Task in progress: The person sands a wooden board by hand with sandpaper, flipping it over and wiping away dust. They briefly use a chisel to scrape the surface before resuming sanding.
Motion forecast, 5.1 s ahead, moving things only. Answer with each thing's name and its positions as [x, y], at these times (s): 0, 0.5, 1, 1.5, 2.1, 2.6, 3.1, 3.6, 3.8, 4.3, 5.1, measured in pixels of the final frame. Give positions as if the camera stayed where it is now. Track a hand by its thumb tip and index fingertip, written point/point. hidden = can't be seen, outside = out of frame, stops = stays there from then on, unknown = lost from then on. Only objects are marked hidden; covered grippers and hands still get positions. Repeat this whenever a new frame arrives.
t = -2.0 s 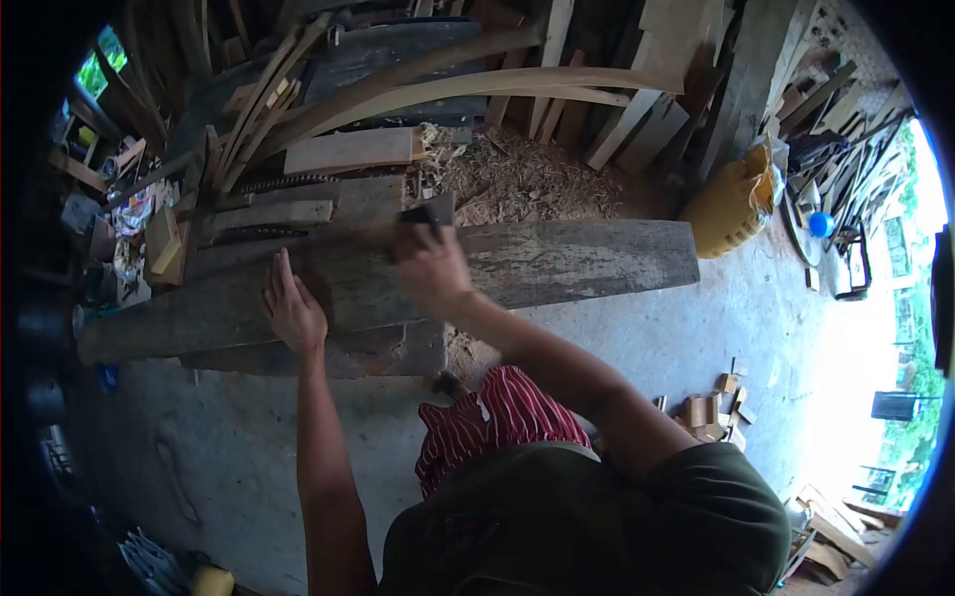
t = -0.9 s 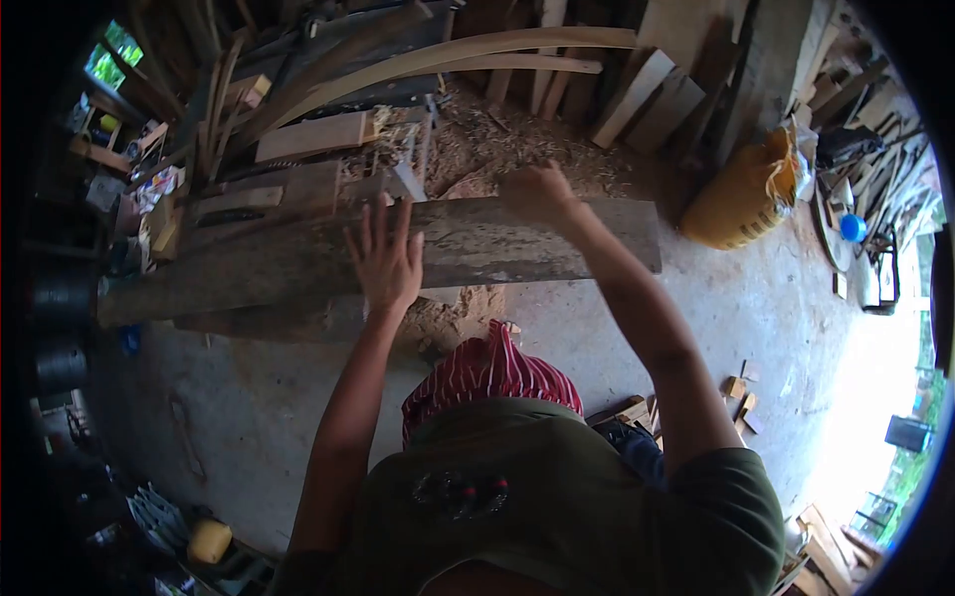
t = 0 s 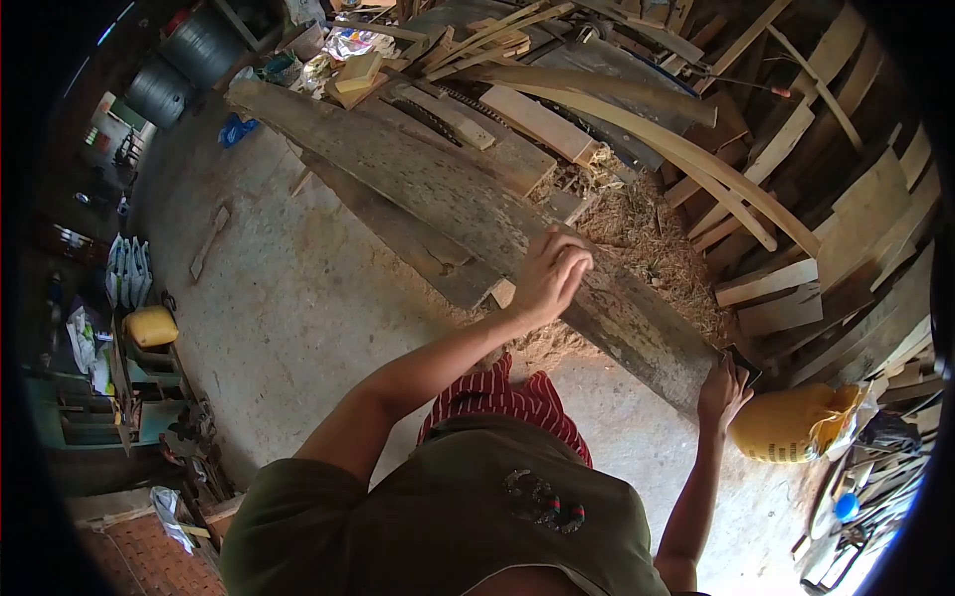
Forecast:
black sandpaper sheet: [740, 364] hidden hidden hidden [466, 196] [471, 195] [590, 295] [644, 316] [712, 366] [730, 394] [743, 386]
left hand: [588, 263]/[587, 261] [507, 536]/[542, 452] [386, 540]/[457, 456] [390, 400]/[435, 321] [407, 180]/[412, 162] [427, 197]/[426, 171] [474, 202]/[471, 168] [537, 240]/[547, 212] [535, 237]/[545, 211] [533, 234]/[546, 211] [517, 305]/[525, 303]
right hand: [717, 366]/[727, 354] [711, 362]/[728, 351] [708, 359]/[725, 348] [708, 360]/[719, 352] [444, 232]/[444, 209] [460, 244]/[457, 224] [561, 322]/[565, 287] [614, 332]/[623, 299] [687, 374]/[705, 351] [706, 397]/[723, 379] [726, 387]/[744, 366]

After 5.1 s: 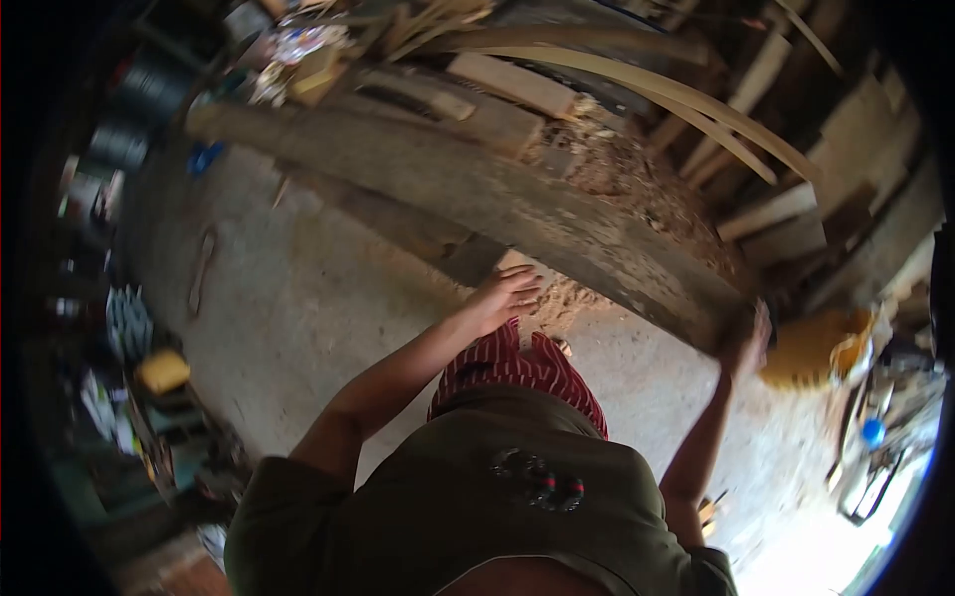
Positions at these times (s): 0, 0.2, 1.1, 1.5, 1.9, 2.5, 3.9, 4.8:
black sandpaper sheet: [764, 322] [745, 388] [756, 356] [753, 380] [764, 349] [764, 369] [681, 330] [578, 313]
long weathered wooden board: [455, 182] [455, 182] [419, 160] [429, 166] [446, 163] [465, 138] stops
left hand: [529, 273]/[536, 270] [543, 243]/[544, 252] [549, 234]/[543, 240] [558, 246]/[553, 252] [561, 235]/[554, 240] [583, 267]/[579, 280] [551, 228]/[553, 203] [548, 303]/[559, 309]
right hand: [748, 325]/[762, 302] [761, 378]/[773, 373] [751, 344]/[742, 340] [749, 368]/[742, 361] [759, 347]/[763, 339] [746, 362]/[765, 352] [687, 320]/[685, 315] [597, 336]/[578, 326]

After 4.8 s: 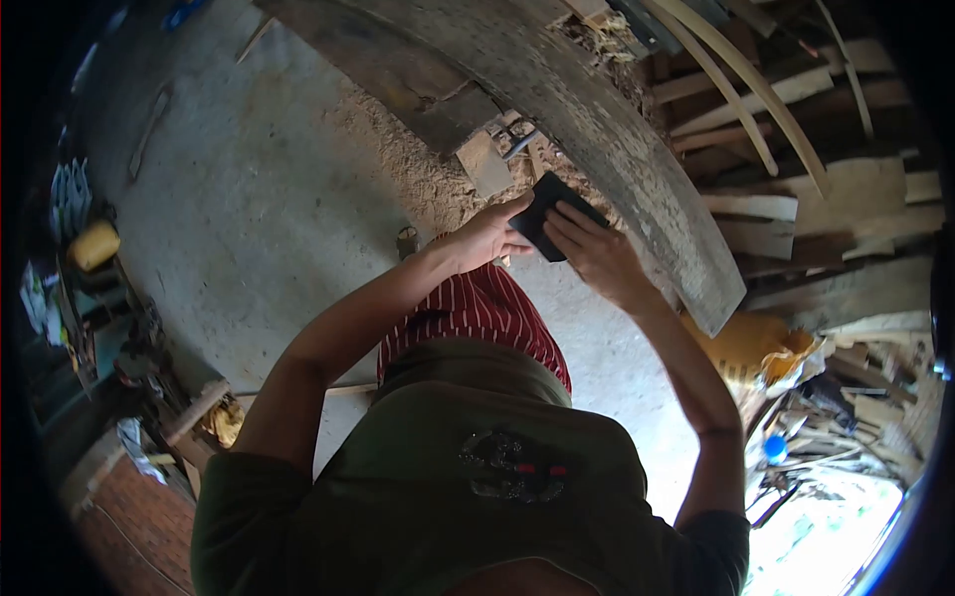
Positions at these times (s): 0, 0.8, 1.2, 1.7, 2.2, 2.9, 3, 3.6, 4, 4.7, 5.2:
black sandpaper sheet: [555, 213] [661, 277] [646, 266] [602, 194] [630, 235] [479, 78] [473, 71] [463, 76] [374, 5] outside [510, 33]
left hand: [525, 191]/[531, 205] [554, 111]/[536, 115] [536, 135]/[528, 129] [524, 192]/[530, 178] [507, 201]/[509, 188] [625, 164]/[608, 162] [615, 159]/[608, 162] [548, 136]/[547, 136] [546, 143]/[545, 145] [339, 81]/[344, 68] [380, 14]/outside
right hand: [569, 245]/[551, 228] [677, 294]/[668, 282] [669, 279]/[659, 271] [628, 211]/[612, 208] [650, 251]/[647, 234] [524, 83]/[496, 87] [518, 76]/[480, 80] [512, 103]/[458, 106] [392, 34]/[354, 17] [344, 11]/outside [482, 64]/[488, 22]

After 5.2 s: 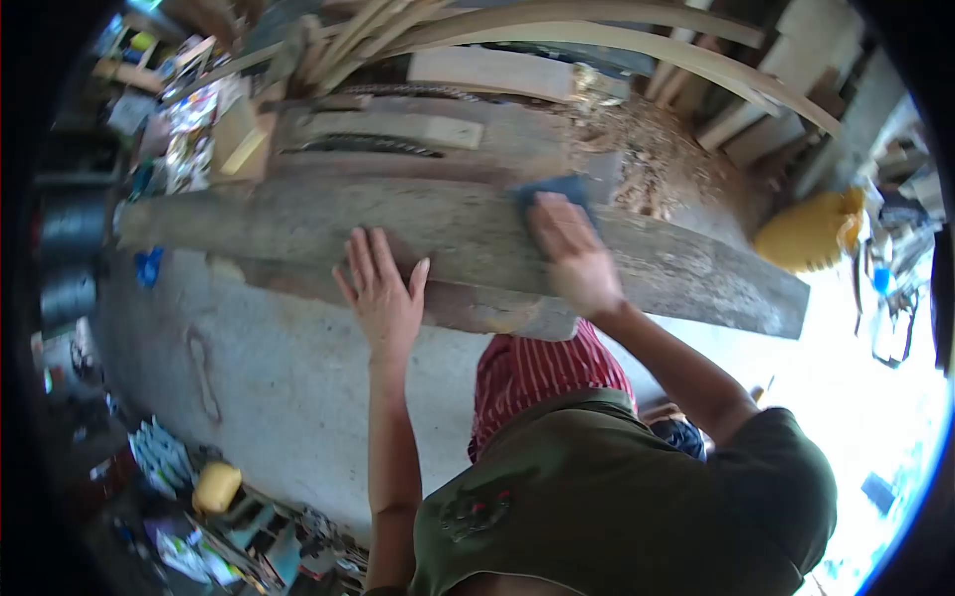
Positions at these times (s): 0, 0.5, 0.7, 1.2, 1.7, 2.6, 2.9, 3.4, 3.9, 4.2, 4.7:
black sandpaper sheet: [551, 204] [706, 238] [600, 204] [784, 271] [790, 324] [811, 272] [801, 326] [807, 334] [804, 327] [794, 348] [774, 335]
left hand: [419, 262]/[375, 233] [429, 260]/[371, 228] [506, 265]/[444, 218] [561, 286]/[512, 230] unknown
right hand: [549, 251]/[526, 208] [674, 264]/[684, 224] [593, 257]/[588, 220] [767, 278]/[778, 259] [773, 336]/[787, 316] [808, 273]/[807, 266] [803, 329]/[795, 321] [807, 335]/[805, 320] [810, 327]/[798, 319] [805, 348]/[795, 338] [791, 330]/[783, 319]

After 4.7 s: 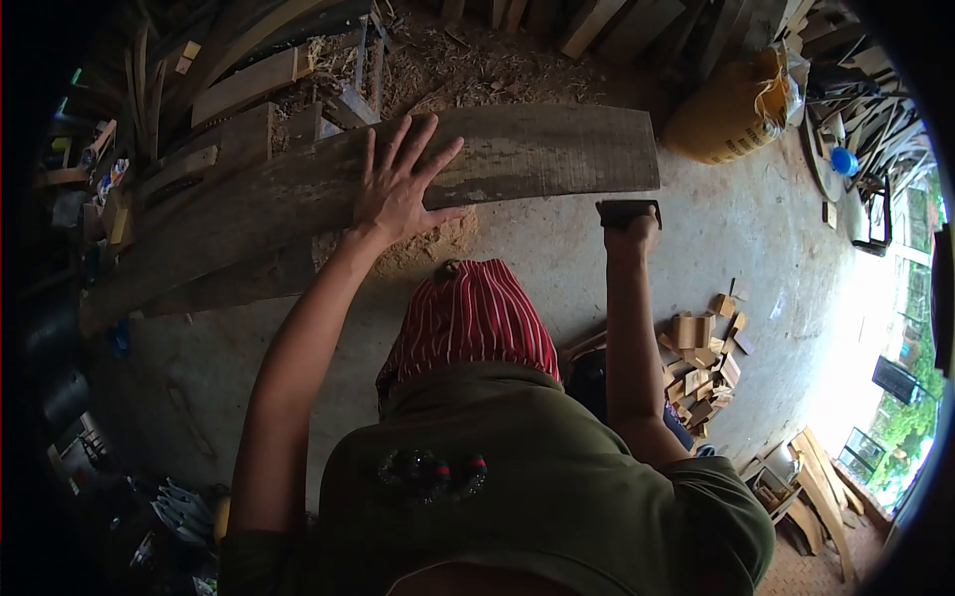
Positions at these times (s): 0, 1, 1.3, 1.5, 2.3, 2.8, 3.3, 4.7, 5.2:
black sandpaper sheet: [628, 215] [582, 202] [668, 140] [557, 103] hidden hidden [232, 193] [135, 265] [132, 268]
left hand: [466, 217]/[462, 139] [458, 196]/[447, 130] [354, 139]/[328, 102] [311, 154]/[282, 130] [298, 157]/[271, 136] [197, 262]/[171, 277] [184, 284]/[155, 295] [165, 306]/[158, 294] [153, 309]/[143, 302]
right hand: [652, 202]/[636, 190] [595, 191]/[584, 189] [653, 152]/[659, 126] [549, 144]/[541, 107] [493, 105]/[476, 92] [403, 114]/[402, 107] [261, 222]/[231, 204] [152, 270]/[138, 275] [146, 271]/[136, 273]

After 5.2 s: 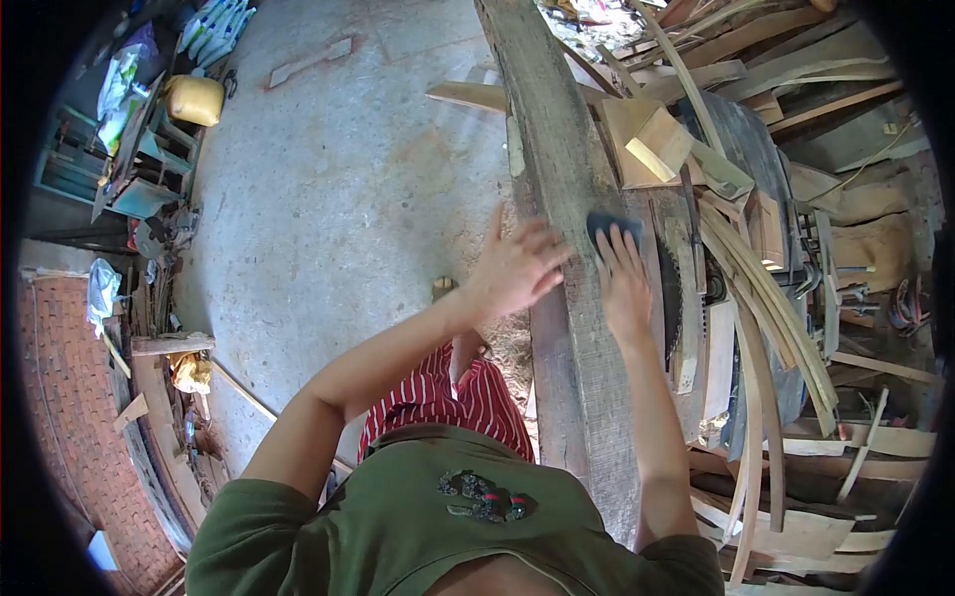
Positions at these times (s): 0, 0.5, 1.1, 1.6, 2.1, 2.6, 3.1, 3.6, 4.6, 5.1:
black sandpaper sheet: [613, 231] [588, 110] [579, 75] [566, 88] [552, 82] [540, 24] outside outside outside outside
left hand: [555, 283]/[564, 249] [556, 204]/[542, 145] [545, 155]/[518, 99] [536, 151]/[522, 99] [520, 91]/[507, 59] [518, 87]/[512, 59] [514, 54]/[493, 34] [500, 25]/[484, 21] [499, 25]/[486, 26] [501, 32]/[496, 37]
right hand: [603, 266]/[604, 235] [575, 135]/[582, 112] [565, 94]/[573, 74] [565, 122]/[558, 83] [559, 107]/[549, 76] [540, 47]/[539, 26] [526, 16]/[532, 1] [518, 1]/outside outside outside

